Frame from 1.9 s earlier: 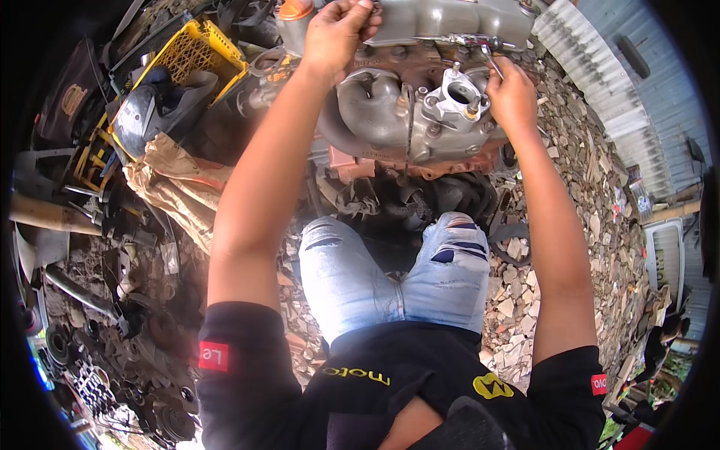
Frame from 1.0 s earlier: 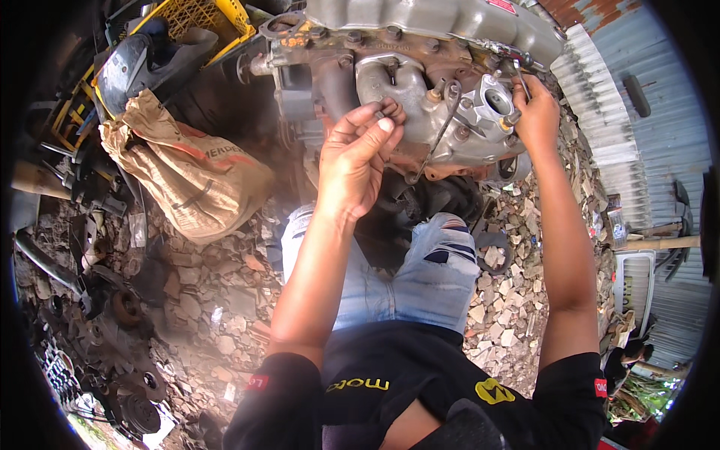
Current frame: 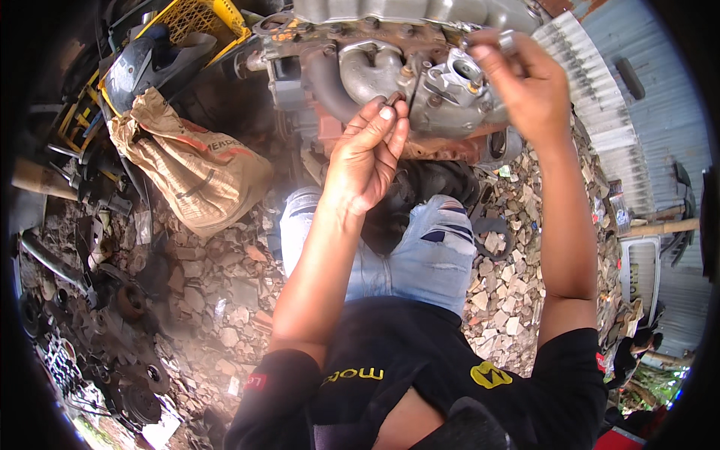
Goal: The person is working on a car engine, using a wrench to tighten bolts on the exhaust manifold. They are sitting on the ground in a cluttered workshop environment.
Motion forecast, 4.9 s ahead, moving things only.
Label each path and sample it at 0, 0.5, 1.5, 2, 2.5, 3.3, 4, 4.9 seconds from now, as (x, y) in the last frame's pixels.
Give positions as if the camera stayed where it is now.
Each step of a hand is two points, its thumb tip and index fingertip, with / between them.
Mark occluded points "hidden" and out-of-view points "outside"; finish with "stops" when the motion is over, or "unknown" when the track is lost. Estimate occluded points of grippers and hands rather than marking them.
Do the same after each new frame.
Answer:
silver combination wrench: (515, 61) (469, 92) (460, 96) (482, 100) (473, 106) (449, 137) (522, 102) (511, 104)
dark bolt with washers: (393, 100) (420, 112) (415, 111) (410, 108) (422, 115) (418, 135) hidden hidden
left hand: (378, 115)/(380, 100) (398, 119)/(406, 110) (399, 123)/(397, 98) (403, 119)/(395, 99) (410, 124)/(407, 102) (405, 135)/(420, 127) (343, 48)/(332, 40) (371, 53)/(343, 48)
right hand: (482, 52)/(479, 41) (432, 97)/(431, 101) (434, 103)/(422, 107) (451, 101)/(436, 93) (445, 109)/(432, 107) (431, 145)/(425, 120) (508, 91)/(507, 85) (504, 100)/(507, 97)

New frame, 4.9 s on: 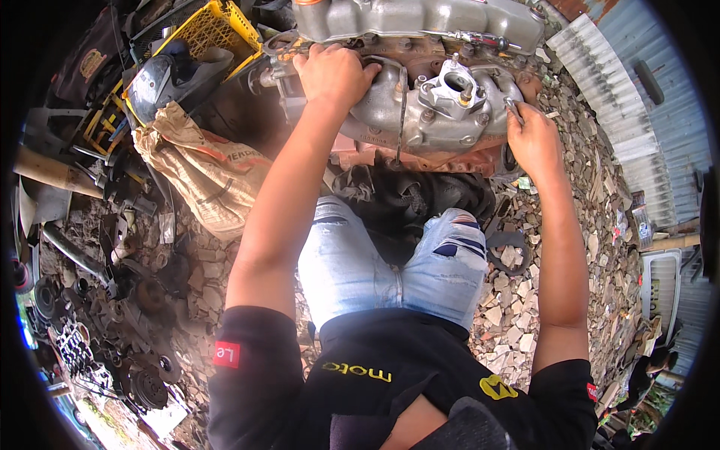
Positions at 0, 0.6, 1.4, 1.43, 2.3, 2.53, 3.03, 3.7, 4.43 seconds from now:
silver combination wrench: (518, 115) (514, 115) (525, 103) (533, 103) (493, 142) (484, 162) (486, 153) (494, 154) (487, 155)
dark bolt with washers: hidden hidden (408, 81) (409, 85) (439, 130) (435, 134) stops
left hand: (375, 68)/(349, 64) (359, 66)/(345, 61) (412, 93)/(396, 85) (412, 95)/(396, 86) (427, 145)/(424, 127) (410, 150)/(414, 127) (416, 155)/(412, 131) (427, 160)/(421, 128) (416, 152)/(420, 126)
right hand: (509, 111)/(513, 107) (511, 111)/(514, 108) (514, 94)/(516, 89) (514, 92)/(515, 85) (444, 135)/(434, 113) (432, 154)/(430, 118) (436, 146)/(429, 124) (454, 145)/(434, 133) (439, 151)/(430, 127)

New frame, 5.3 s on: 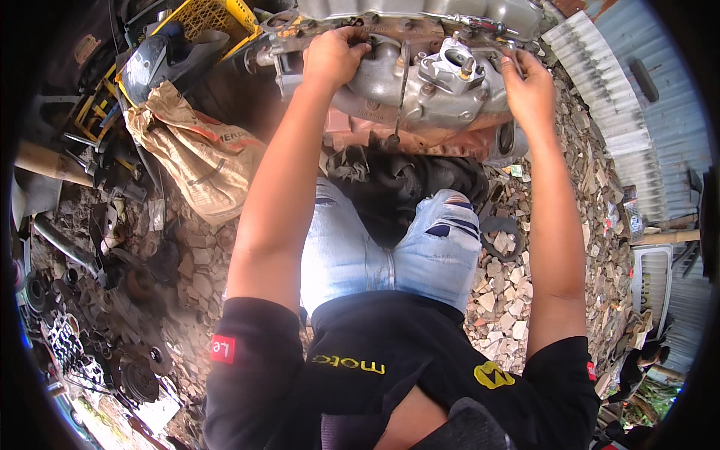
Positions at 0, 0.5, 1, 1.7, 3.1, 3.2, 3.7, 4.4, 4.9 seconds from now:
silver combination wrench: (518, 64) (497, 70) (495, 71) (494, 71) (502, 53) (507, 55) (499, 66) stops
left hand: (369, 48)/(360, 37) (361, 47)/(354, 39) (363, 46)/(351, 40) (373, 45)/(351, 46) (372, 57)/(361, 59) (369, 48)/(351, 50) (368, 49)/(353, 45) (369, 51)/(350, 53) (366, 51)/(348, 51)
right hand: (501, 56)/(502, 49) (491, 68)/(493, 65) (491, 69)/(493, 64) (491, 71)/(493, 64) (481, 47)/(483, 32) (492, 48)/(495, 38) (488, 58)/(492, 50) stops

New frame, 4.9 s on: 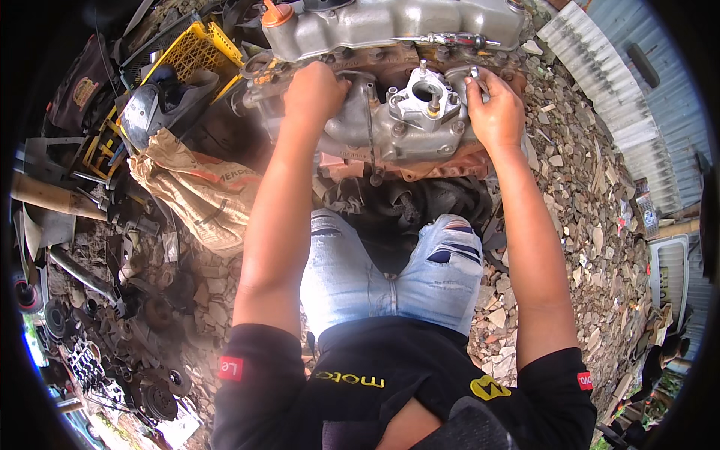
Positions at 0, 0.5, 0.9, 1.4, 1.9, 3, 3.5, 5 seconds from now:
silver combination wrench: (480, 85) (482, 86) (483, 86) (481, 84) (479, 87) (495, 61) (314, 168) (278, 141)
left hand: (346, 85)/(329, 86) (346, 82)/(336, 79) (347, 81)/(336, 83) (349, 81)/(338, 80) (347, 81)/(335, 84) (302, 72)/(306, 76) (257, 177)/(304, 139) (241, 116)/(248, 112)
right hand: (469, 78)/(475, 70) (469, 78)/(476, 70) (471, 79)/(477, 71) (468, 78)/(477, 70) (467, 79)/(475, 71) (463, 52)/(468, 52) (325, 168)/(306, 152) (365, 79)/(357, 74)

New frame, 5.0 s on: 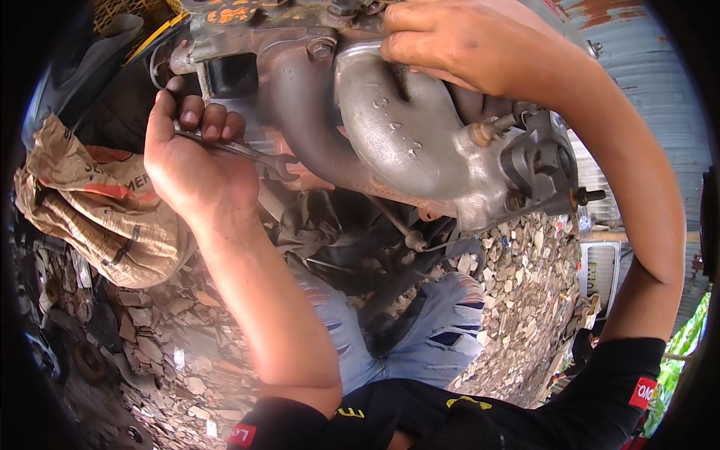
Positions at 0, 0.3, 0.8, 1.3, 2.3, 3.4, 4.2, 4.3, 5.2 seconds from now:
silver combination wrench: (228, 146) (243, 148) (222, 177) (198, 240) (250, 173) (242, 173) (247, 172) (245, 173) (248, 151)
left hand: (162, 92)/(178, 84) (180, 93)/(195, 86) (135, 129)/(149, 116) (87, 197)/(106, 181) (181, 113)/(204, 99) (168, 114)/(189, 102) (173, 111)/(194, 100) (170, 112)/(192, 100) (137, 125)/(166, 108)
right hand: (433, 69)/(414, 54) (442, 63)/(413, 55) (423, 60)/(415, 47) (405, 67)/(400, 59) (433, 65)/(417, 52) (444, 61)/(415, 49) (444, 60)/(411, 49) (440, 61)/(406, 48) (399, 52)/(367, 31)

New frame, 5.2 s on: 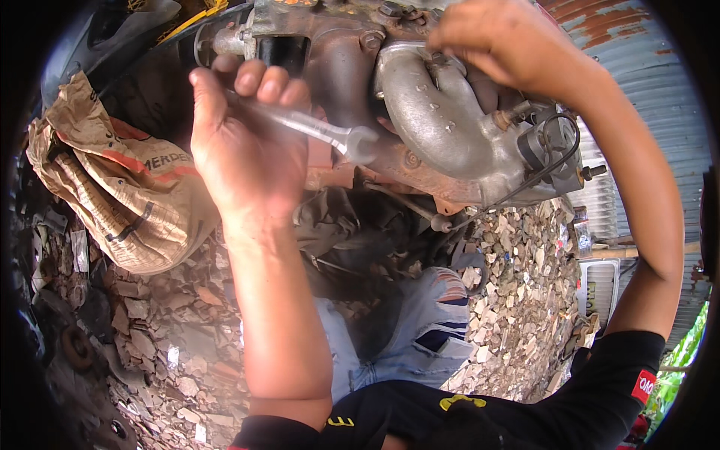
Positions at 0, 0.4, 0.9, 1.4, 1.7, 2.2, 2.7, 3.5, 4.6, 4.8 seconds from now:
silver combination wrench: (295, 119) (340, 97) (497, 44) (491, 47) (480, 73) (480, 80) (503, 43) (489, 39) (475, 72) (476, 71)
left hand: (190, 76)/(224, 65) (204, 89)/(280, 39) (287, 82)/(290, 58) (275, 86)/(279, 62) (267, 79)/(274, 62) (263, 80)/(268, 62) (262, 85)/(267, 63) (264, 79)/(270, 60) (253, 86)/(258, 68) (249, 85)/(258, 69)
right hand: (436, 49)/(408, 31) (443, 107)/(399, 83) (529, 46)/(515, 37) (525, 61)/(522, 60) (505, 84)/(501, 71) (502, 95)/(497, 80) (547, 52)/(512, 32) (535, 36)/(512, 38) (496, 78)/(484, 72) (493, 77)/(481, 68)

